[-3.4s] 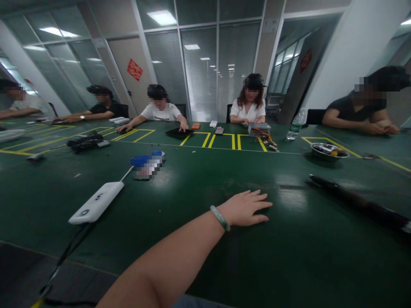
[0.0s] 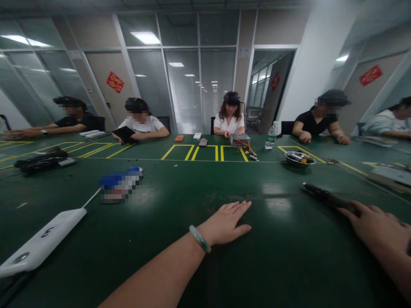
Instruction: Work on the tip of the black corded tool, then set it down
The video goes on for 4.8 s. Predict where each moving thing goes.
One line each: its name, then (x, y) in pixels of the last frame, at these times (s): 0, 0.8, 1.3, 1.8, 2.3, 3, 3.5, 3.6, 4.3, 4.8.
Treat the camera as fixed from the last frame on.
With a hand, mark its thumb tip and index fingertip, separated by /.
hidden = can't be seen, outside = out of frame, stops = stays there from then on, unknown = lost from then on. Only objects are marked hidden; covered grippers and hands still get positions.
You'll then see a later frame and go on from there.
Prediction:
black corded electric screwdriver: hidden (209, 210) (206, 213) (213, 211) (208, 214) (212, 213) stops
left hand: (252, 229)/(253, 203) (234, 202)/(231, 192) (234, 224)/(236, 208) (244, 219)/(240, 211) (243, 218)/(240, 211) (242, 217)/(240, 211) (242, 218)/(241, 212) (242, 217)/(242, 212) (243, 218)/(243, 215) (243, 218)/(242, 216)

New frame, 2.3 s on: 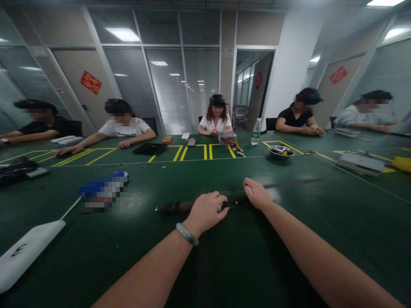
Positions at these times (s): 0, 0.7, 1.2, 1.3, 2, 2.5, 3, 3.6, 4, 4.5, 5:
right hand: (248, 186)/(246, 189) (243, 198)/(240, 198) (239, 207)/(238, 205) (239, 208)/(238, 206) (237, 207)/(236, 203) (238, 208)/(238, 207) (238, 207)/(235, 204) (236, 206)/(232, 199) (235, 206)/(235, 203) stops

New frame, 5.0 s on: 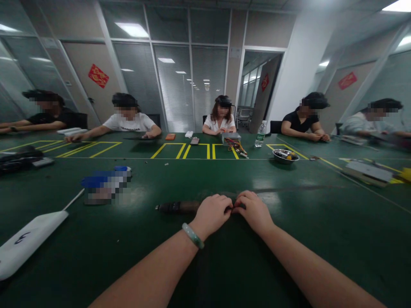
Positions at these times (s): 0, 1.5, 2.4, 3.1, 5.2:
black corded electric screwdriver: (195, 207) (212, 210) (213, 210) (212, 210) (340, 194)
left hand: (231, 212)/(231, 210) (232, 211)/(233, 208) (233, 211)/(233, 209) (234, 211)/(233, 209) (235, 238)/(238, 232)

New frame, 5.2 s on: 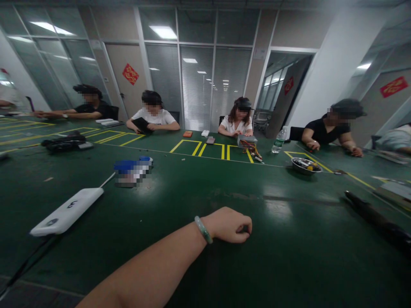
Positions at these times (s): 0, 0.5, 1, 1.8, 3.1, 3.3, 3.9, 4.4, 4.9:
black corded electric screwdriver: (381, 223) (381, 223) (307, 193) (220, 196) (216, 197) (216, 196) (215, 198) (208, 198) (204, 198)
left hand: (247, 238)/(250, 233) (215, 188)/(214, 189) (150, 166)/(139, 167) (236, 221)/(236, 201) (231, 210)/(231, 205) (232, 210)/(232, 206) (233, 212)/(236, 209) stops

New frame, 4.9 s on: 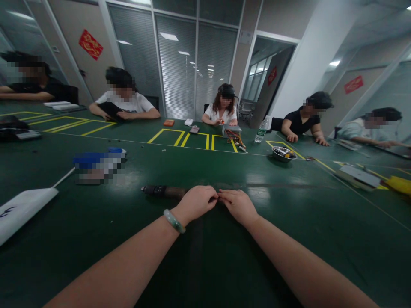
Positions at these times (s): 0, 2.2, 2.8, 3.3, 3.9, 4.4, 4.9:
black corded electric screwdriver: (179, 193) (332, 198) (332, 198) (332, 198) (325, 192) (314, 189) (216, 190)
left hand: (216, 201)/(217, 200) (220, 212)/(224, 193) (217, 219)/(226, 196) (221, 211)/(223, 193) unknown
right hand: (222, 199)/(217, 196) (224, 203)/(220, 182) (198, 235)/(194, 198) (269, 184)/(282, 170) (329, 195)/(339, 201) (315, 195)/(327, 196) (230, 200)/(230, 188)

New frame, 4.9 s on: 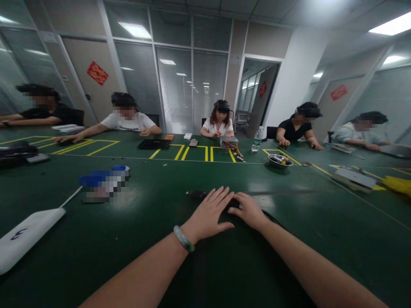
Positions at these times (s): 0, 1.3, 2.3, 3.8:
black corded electric screwdriver: (215, 199) (194, 209) stops
left hand: (235, 227)/(235, 194) (218, 213)/(219, 202) (223, 212)/(227, 207) (226, 214)/(229, 203)
right hand: (230, 210)/(230, 197) (253, 232)/(251, 224) (236, 213)/(236, 212) (231, 210)/(232, 210)

